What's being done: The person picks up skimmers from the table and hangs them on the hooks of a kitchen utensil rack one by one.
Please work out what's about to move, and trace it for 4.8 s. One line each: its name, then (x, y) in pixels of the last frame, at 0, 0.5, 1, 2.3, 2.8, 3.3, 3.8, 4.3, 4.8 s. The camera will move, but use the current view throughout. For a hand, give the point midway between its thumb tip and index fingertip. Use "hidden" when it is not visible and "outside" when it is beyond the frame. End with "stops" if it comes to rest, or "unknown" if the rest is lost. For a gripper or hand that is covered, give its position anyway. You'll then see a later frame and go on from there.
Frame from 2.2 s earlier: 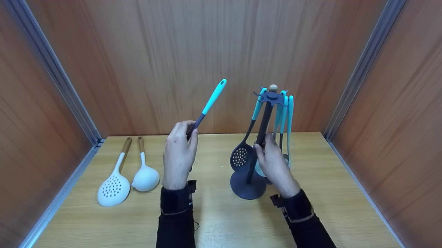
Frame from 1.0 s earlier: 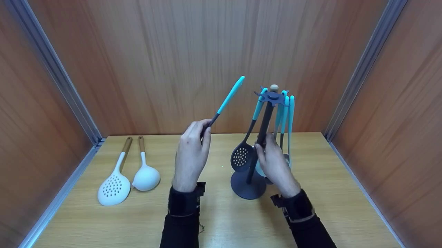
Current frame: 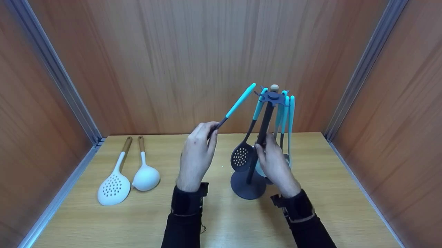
dark gray skimmer with turquoise handle: (218, 126) (219, 128) (219, 128) (224, 130) (231, 132) (236, 134) (239, 135) stops
left hand: (215, 128) (216, 129) (216, 129) (221, 131) (227, 135) (231, 137) (234, 139) (221, 136) (197, 133)

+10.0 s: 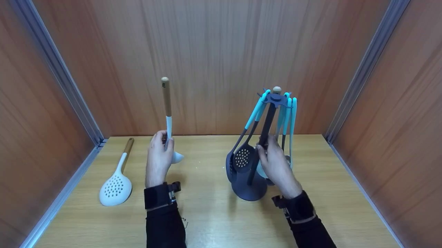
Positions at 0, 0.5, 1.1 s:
white ladle with wooden handle: (169, 129) (175, 127) (188, 128)
left hand: (168, 136) (175, 131) (187, 131)

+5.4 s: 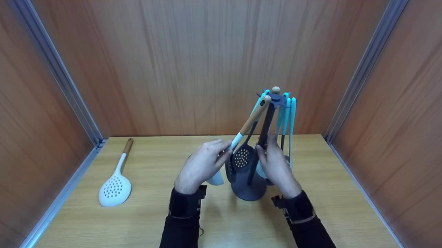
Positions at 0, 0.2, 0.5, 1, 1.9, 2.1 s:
white ladle with wooden handle: (235, 143) (236, 144) (239, 146) (246, 149) stops
left hand: (230, 149) (232, 151) (236, 154) (242, 158) stops

